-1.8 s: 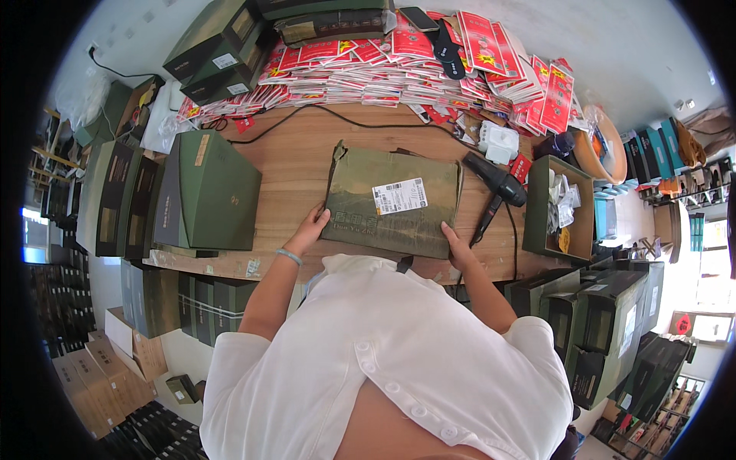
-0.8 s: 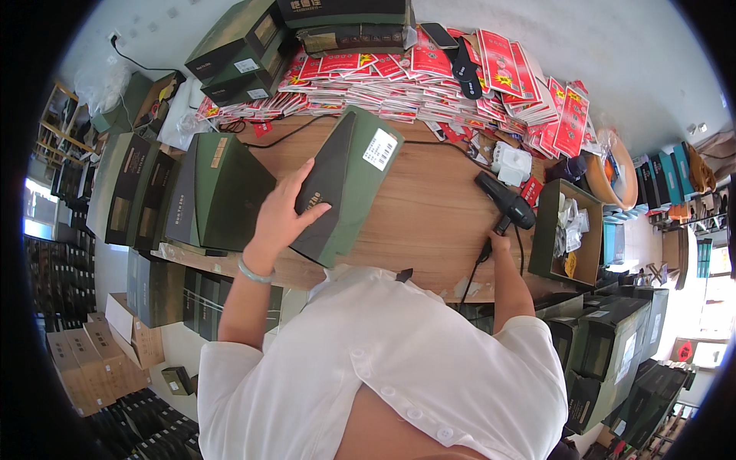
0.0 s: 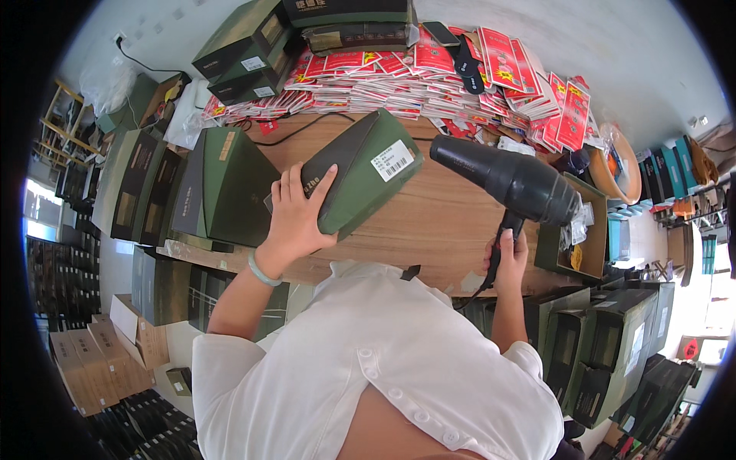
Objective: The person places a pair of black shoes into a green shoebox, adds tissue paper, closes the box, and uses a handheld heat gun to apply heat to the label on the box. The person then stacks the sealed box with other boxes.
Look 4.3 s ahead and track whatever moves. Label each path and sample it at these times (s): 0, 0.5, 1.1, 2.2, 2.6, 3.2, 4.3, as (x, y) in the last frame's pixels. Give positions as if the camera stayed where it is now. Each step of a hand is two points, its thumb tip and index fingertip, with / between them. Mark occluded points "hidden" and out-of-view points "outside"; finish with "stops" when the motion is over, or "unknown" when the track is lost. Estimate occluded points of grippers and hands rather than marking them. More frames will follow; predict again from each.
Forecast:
worn green shoebox with shipping label: (351, 175) (344, 167) (344, 169) (341, 162) (341, 162) (341, 165) hidden
black hair dryer: (512, 182) (484, 196) (463, 192) (462, 204) (462, 199) (462, 184) (468, 187)
left hand: (330, 231)/(336, 167) (328, 218)/(335, 165) stops
right hand: (506, 227)/(499, 232) (472, 249)/(485, 230) (450, 246)/(470, 228) (446, 257)/(469, 238) (451, 251)/(471, 234) (452, 240)/(471, 223) (453, 239)/(473, 221)

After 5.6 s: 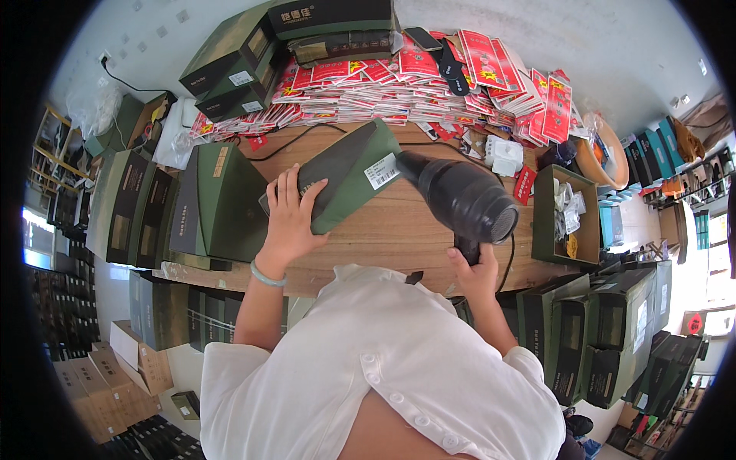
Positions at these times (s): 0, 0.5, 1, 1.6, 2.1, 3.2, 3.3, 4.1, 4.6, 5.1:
black hair dryer: (462, 198) (450, 201) (464, 195) (465, 187) (434, 200) (434, 187) (431, 193) (432, 210) (463, 160) (491, 158)
white barcode label: (383, 171) (381, 164) (379, 165) (379, 166) (379, 162) (381, 153) (381, 153) (374, 159) (374, 167) (373, 175)
right hand: (448, 246)/(466, 232) (442, 256)/(457, 240) (452, 248)/(470, 230) (455, 239)/(473, 218) (442, 249)/(458, 224) (439, 239)/(454, 217) (438, 242)/(453, 220) (437, 253)/(453, 232) (447, 221)/(459, 212) (481, 201)/(485, 209)

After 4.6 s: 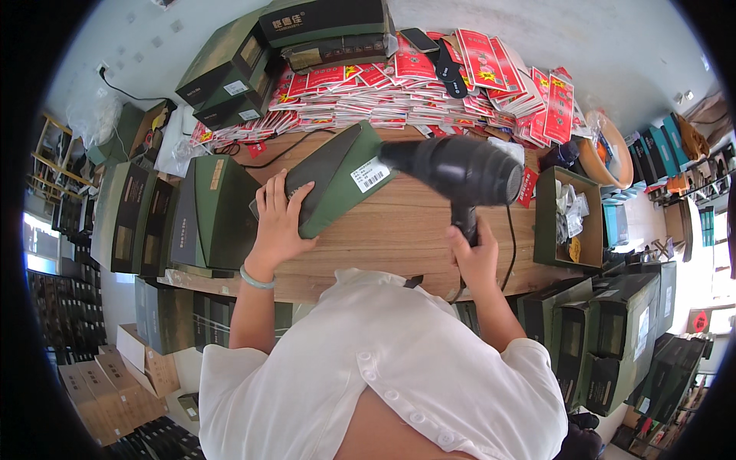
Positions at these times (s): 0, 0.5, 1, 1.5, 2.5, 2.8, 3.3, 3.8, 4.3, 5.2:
worn green shoebox with shipping label: (327, 182) (328, 188) (339, 217) (331, 220) stops
black hair dryer: (458, 168) (489, 164) (486, 196) stops
white barcode label: (367, 177) (367, 186) (383, 217) (380, 217) (381, 220) (383, 219) (382, 222) (380, 220) (379, 218) (383, 223)
right hand: (442, 232)/(454, 221) (478, 208)/(482, 216) (478, 216)/(481, 226) (401, 204)/(404, 189) (398, 206)/(393, 195) (399, 203)/(400, 199) (400, 210)/(400, 206) (398, 223)/(401, 204) (399, 214)/(402, 211) (400, 223)/(407, 218)

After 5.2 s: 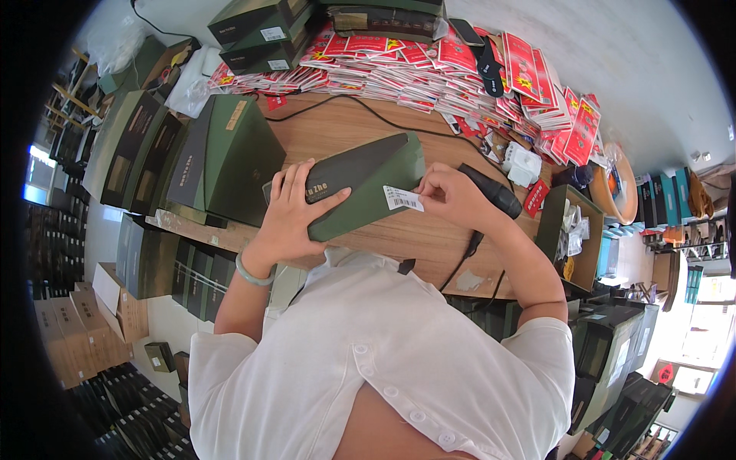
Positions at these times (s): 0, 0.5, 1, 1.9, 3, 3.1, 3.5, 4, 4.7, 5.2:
worn green shoebox with shipping label: (348, 187) (347, 182) (378, 121) (385, 109) stops
white barcode label: (404, 199) (425, 180) (410, 179) (285, 185) (278, 211) (274, 211) (269, 206) (289, 200) (267, 210) (274, 206)
green and black shoebox: (225, 159) (225, 159) (225, 159) (246, 200) (245, 204) (247, 205) stops
left hand: (323, 240)/(349, 192) (320, 236)/(344, 187) (360, 116)/(355, 80) (239, 237)/(246, 170) (245, 246)/(265, 213) (248, 248)/(270, 222) (261, 241)/(275, 201) (299, 219)/(285, 178) (293, 245)/(255, 204) (279, 244)/(272, 207)
right hand: (421, 203)/(429, 199) (433, 193)/(436, 189) (404, 184)/(419, 168) (294, 194)/(316, 171) (286, 218)/(303, 201) (292, 216)/(306, 203) (291, 198)/(308, 196) (306, 164)/(328, 178) (271, 181)/(288, 138) (298, 197)/(308, 148)

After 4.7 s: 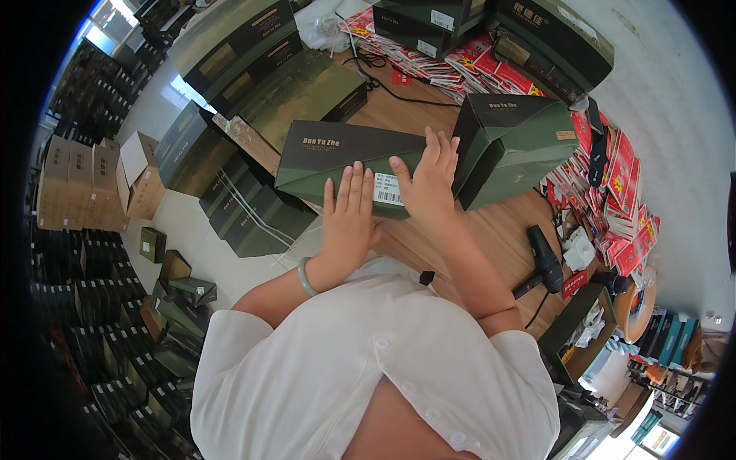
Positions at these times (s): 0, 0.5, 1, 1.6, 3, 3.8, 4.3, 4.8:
worn green shoebox with shipping label: (509, 147) (509, 147) (509, 147) (509, 147) (509, 147) (524, 196) (518, 233) (331, 176)
white barcode label: (389, 190) (398, 191) (397, 204) (383, 297) (165, 72) stops
green and black shoebox: (357, 167) (360, 165) (355, 176) (349, 237) (208, 13) stops
left hand: (380, 227)/(370, 173) (368, 220)/(387, 186) (358, 234)/(375, 224) (294, 231)/(319, 241) (195, 94)/(203, 84) (290, 215)/(294, 203) (286, 252)/(286, 239) (243, 272)/(244, 248)
right hand: (396, 161)/(433, 131) (413, 189)/(443, 150) (408, 216)/(449, 173) (437, 237)/(410, 241) (217, 32)/(267, 26) (515, 221)/(551, 218) (530, 286)/(519, 275) (373, 255)/(358, 248)

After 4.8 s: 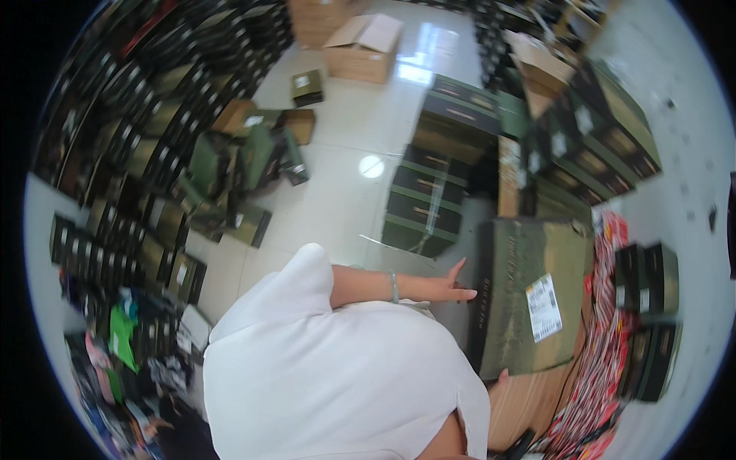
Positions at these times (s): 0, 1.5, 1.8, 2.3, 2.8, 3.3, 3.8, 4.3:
worn green shoebox with shipping label: (532, 297) (202, 142) (202, 142) (202, 142) hidden hidden hidden hidden
green and black shoebox: (457, 129) (457, 129) (457, 129) (457, 129) (461, 132) (432, 147) (464, 277) (505, 322)
left hand: (470, 292)/(457, 259) (338, 203)/(336, 207) (360, 185)/(354, 171) (425, 130)/(424, 105) (428, 135)/(438, 116) (418, 125)/(421, 117) (436, 244)/(428, 261) (468, 342)/(457, 334)
right hand: (512, 369)/(499, 350) (428, 273)/(439, 273) (439, 291)/(449, 291) (436, 310)/(450, 315) (364, 308)/(370, 322) (359, 310)/(366, 324) (388, 340)/(398, 347) (439, 372)/(439, 372)

